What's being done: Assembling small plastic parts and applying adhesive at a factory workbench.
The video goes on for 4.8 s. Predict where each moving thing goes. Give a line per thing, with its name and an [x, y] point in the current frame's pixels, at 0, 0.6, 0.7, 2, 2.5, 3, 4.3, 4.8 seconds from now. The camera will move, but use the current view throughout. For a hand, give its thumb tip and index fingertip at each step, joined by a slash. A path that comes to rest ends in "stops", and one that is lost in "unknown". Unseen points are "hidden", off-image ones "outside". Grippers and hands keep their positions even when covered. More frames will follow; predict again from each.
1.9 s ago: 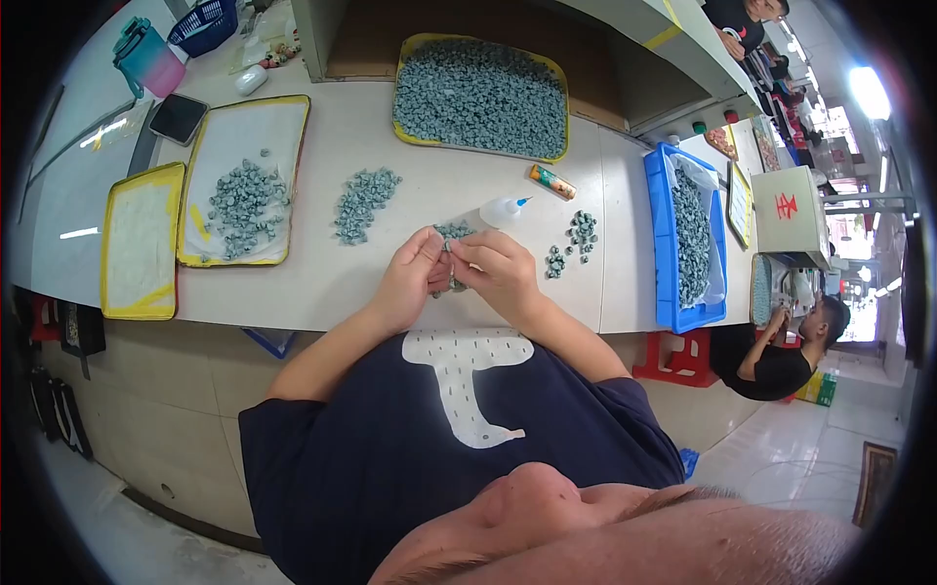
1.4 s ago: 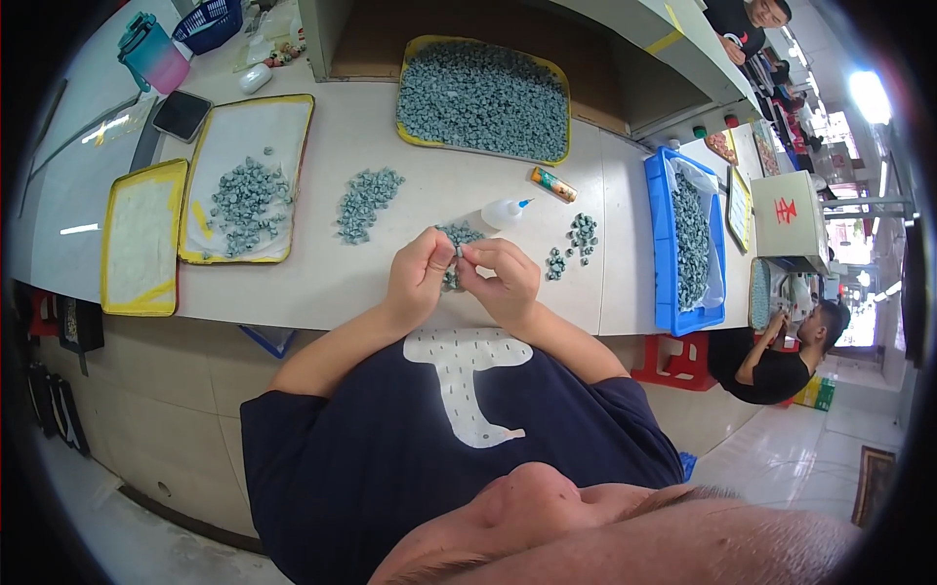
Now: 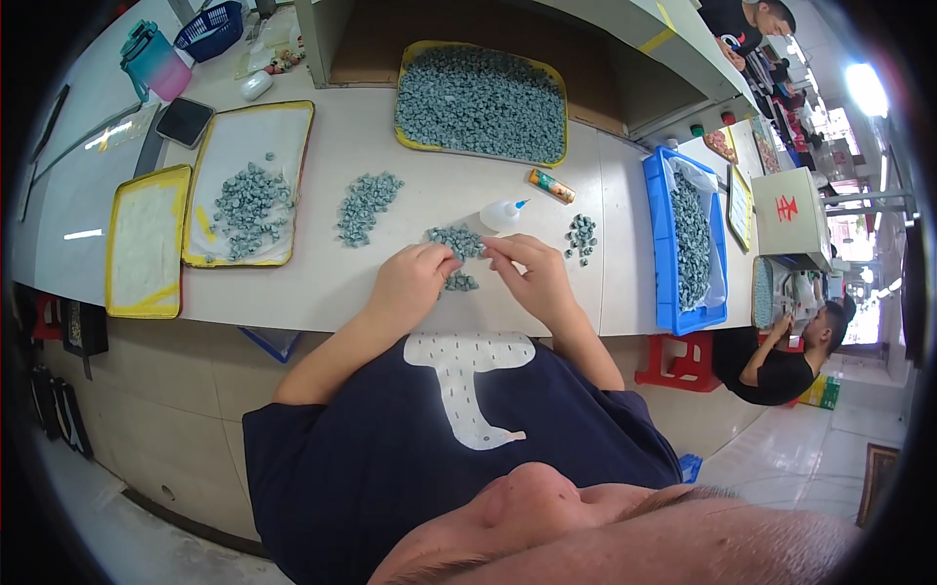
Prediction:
white glue bottle with blue nozzle: [501, 215] [508, 213] [515, 213] [667, 299] [595, 240] [522, 234] [522, 224] [536, 205]
small gray-green plastic part: hidden hidden hidden [563, 348] [518, 253] [457, 223] [440, 227] [466, 229]
left hand: [450, 263]/[446, 254] [383, 240]/[380, 231] [391, 240]/[387, 228] [561, 356]/[561, 340] [511, 253]/[511, 252] [452, 219]/[453, 218] [439, 224]/[437, 223] [465, 225]/[463, 225]
right hand: [496, 254]/[486, 239] [501, 226]/[514, 215] [507, 227]/[520, 216] [653, 309]/[664, 290] [580, 254]/[589, 223] [525, 252]/[529, 218] [513, 243]/[521, 211] [531, 212]/[539, 185]

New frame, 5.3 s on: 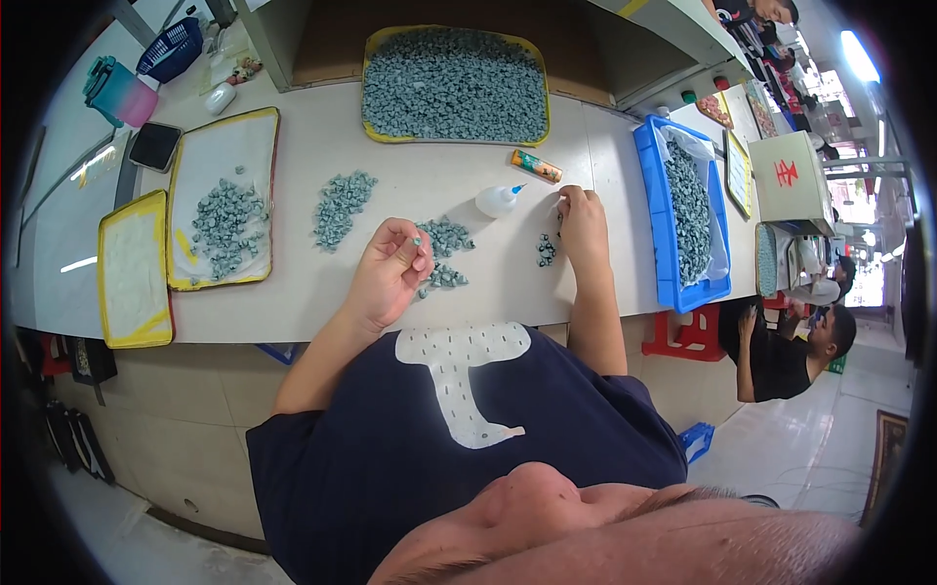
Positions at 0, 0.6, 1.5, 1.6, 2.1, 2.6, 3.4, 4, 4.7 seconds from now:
small gray-green plastic part: [420, 242] [418, 242] [420, 235] [422, 234] [423, 240] [426, 247] [443, 245] [447, 257] [446, 268]
small dark gray-green plastic piece: hidden [446, 239] [425, 232] [425, 231] [426, 239] [429, 247] [447, 245] [451, 257] [456, 265]
right hand: [566, 201]/[564, 192] [453, 244]/[454, 230] [435, 239]/[434, 226] [433, 240]/[434, 231] [432, 246]/[439, 240] [429, 259]/[442, 254] [448, 249]/[454, 239] [458, 258]/[463, 246] [461, 258]/[463, 242]

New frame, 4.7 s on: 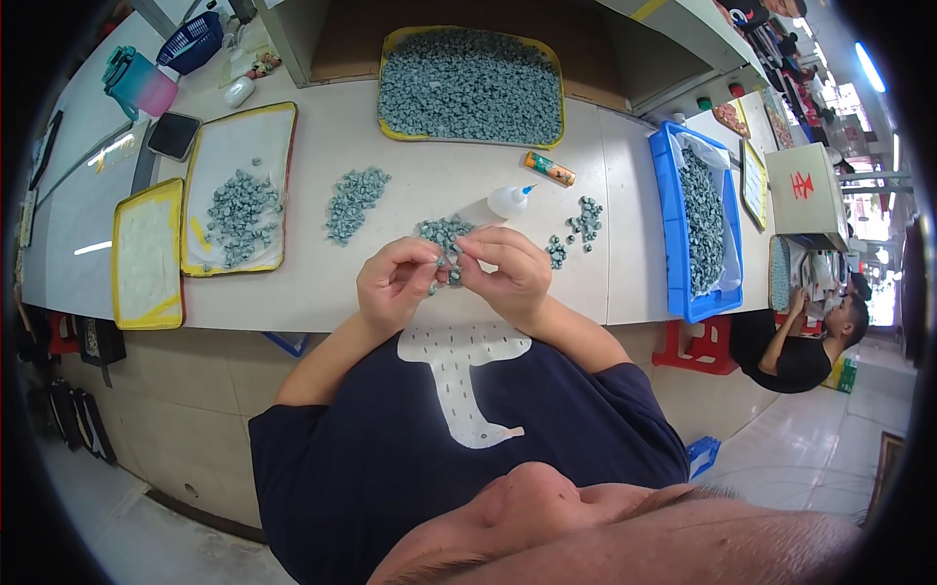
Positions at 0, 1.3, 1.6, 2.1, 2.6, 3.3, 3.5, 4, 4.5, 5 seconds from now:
white glue bottle with blue nozzle: [507, 200] [507, 200] [507, 200] [507, 200] [507, 200] [507, 200] [507, 200] [516, 218] [503, 236] [474, 244]
small gray-green plastic part: hidden hidden hidden hidden hidden hidden hidden [383, 228] [428, 248] [401, 240]
left hand: [431, 269]/[433, 258] [444, 266]/[444, 256] [446, 276]/[451, 263] [437, 273]/[441, 268] [428, 254]/[432, 249] [401, 247]/[399, 241] [348, 231]/[343, 220] [381, 236]/[378, 227] [420, 245]/[431, 243] [390, 231]/[400, 237]
right hand: [458, 253]/[459, 237] [458, 265]/[466, 260] [462, 265]/[460, 247] [457, 269]/[451, 255] [455, 259]/[446, 237] [533, 228]/[535, 205] [534, 215]/[547, 183] [508, 231]/[517, 214] [475, 259]/[495, 211] [462, 270]/[462, 226]

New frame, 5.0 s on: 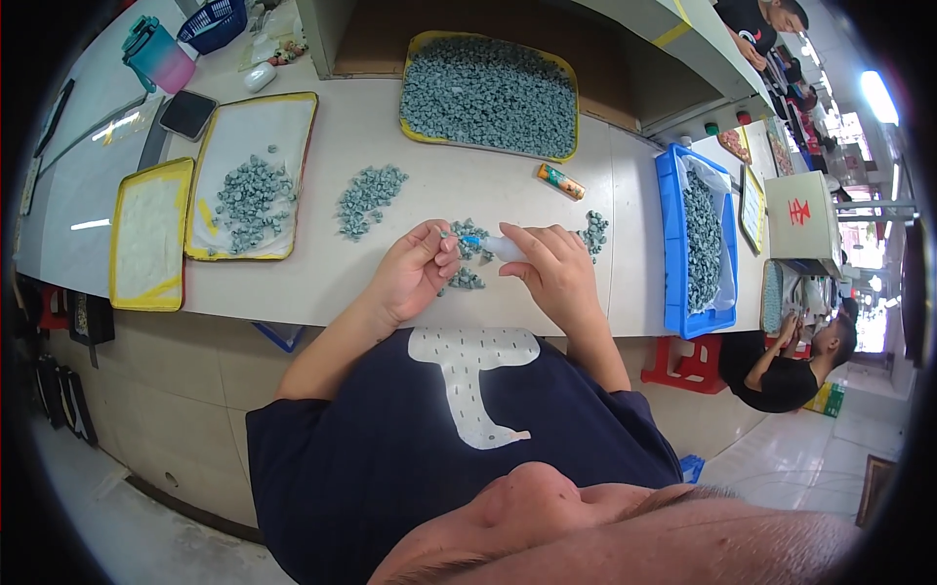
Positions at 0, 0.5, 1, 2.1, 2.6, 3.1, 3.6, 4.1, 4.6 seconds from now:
white glue bottle with blue nozzle: [502, 247] [490, 248] [488, 251] [525, 222] stops
small gray-green plastic part: [444, 235] [435, 234] [436, 238] [480, 242] [487, 238] [490, 248] [488, 246] stops
left hand: [434, 226]/[444, 232] [426, 226]/[433, 231] [426, 231]/[435, 235] [470, 239]/[478, 244] [474, 233]/[485, 238] [477, 242]/[488, 244] [474, 241]/[482, 243] [464, 243]/[470, 242] [472, 258]/[473, 250]
right hand: [502, 268]/[509, 227] [491, 268]/[492, 229] [492, 276]/[492, 237] [605, 216]/[613, 209] [565, 240]/[557, 223] [504, 258]/[505, 245] [504, 252]/[507, 243] [487, 259]/[492, 254] [487, 264]/[491, 256]

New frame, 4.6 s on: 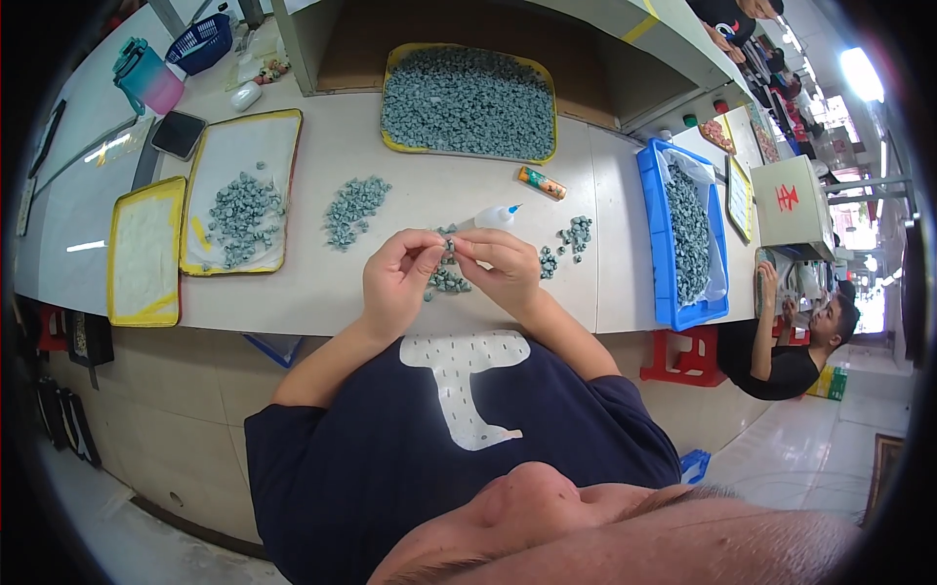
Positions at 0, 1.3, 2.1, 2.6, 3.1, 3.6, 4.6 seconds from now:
white glue bottle with blue nozzle: [495, 218] [502, 216] [480, 234] [474, 235] [502, 201] [511, 207] [513, 209]
small gray-green plastic part: hidden hidden [415, 228] [411, 227] [424, 226] [449, 224] [498, 221]
left hand: [437, 249]/[439, 242] [384, 220]/[379, 207] [398, 224]/[413, 225] [399, 225]/[412, 226] [408, 226]/[418, 228] [452, 208]/[455, 208] [494, 214]/[497, 214]
right hand: [454, 255]/[455, 247] [484, 233]/[494, 202] [481, 246]/[481, 214] [472, 247]/[471, 216] [493, 213]/[502, 192] [513, 223]/[523, 198] [598, 236]/[596, 231]

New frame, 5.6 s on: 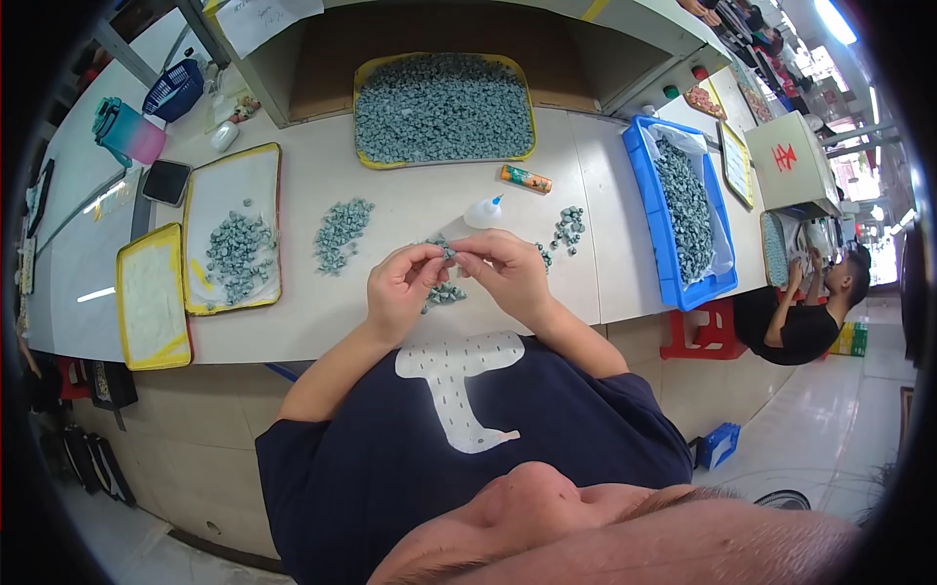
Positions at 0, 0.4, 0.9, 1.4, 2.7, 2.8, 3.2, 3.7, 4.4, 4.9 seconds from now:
white glue bottle with blue nozzle: [482, 212] [482, 212] [482, 212] [482, 212] [480, 210] [480, 214] [482, 221] [469, 243] [456, 241] [448, 246]
small gray-green plastic part: hidden hidden hidden hidden hidden hidden hidden [369, 272] [366, 248] hidden
left hand: [438, 262]/[440, 252] [441, 263]/[443, 251] [445, 257]/[443, 245] [446, 271]/[449, 264] [340, 248]/[337, 242] [332, 256]/[329, 250] [356, 277]/[354, 266] [346, 265]/[358, 257] [360, 247]/[362, 246] [361, 245]/[363, 245]
right hand: [462, 258]/[454, 244] [464, 257]/[464, 244] [465, 256]/[470, 251] [460, 269]/[458, 259] [484, 220]/[491, 185] [472, 234]/[480, 193] [450, 257]/[465, 222] [425, 282]/[423, 236] [434, 262]/[425, 229] [427, 263]/[415, 233]

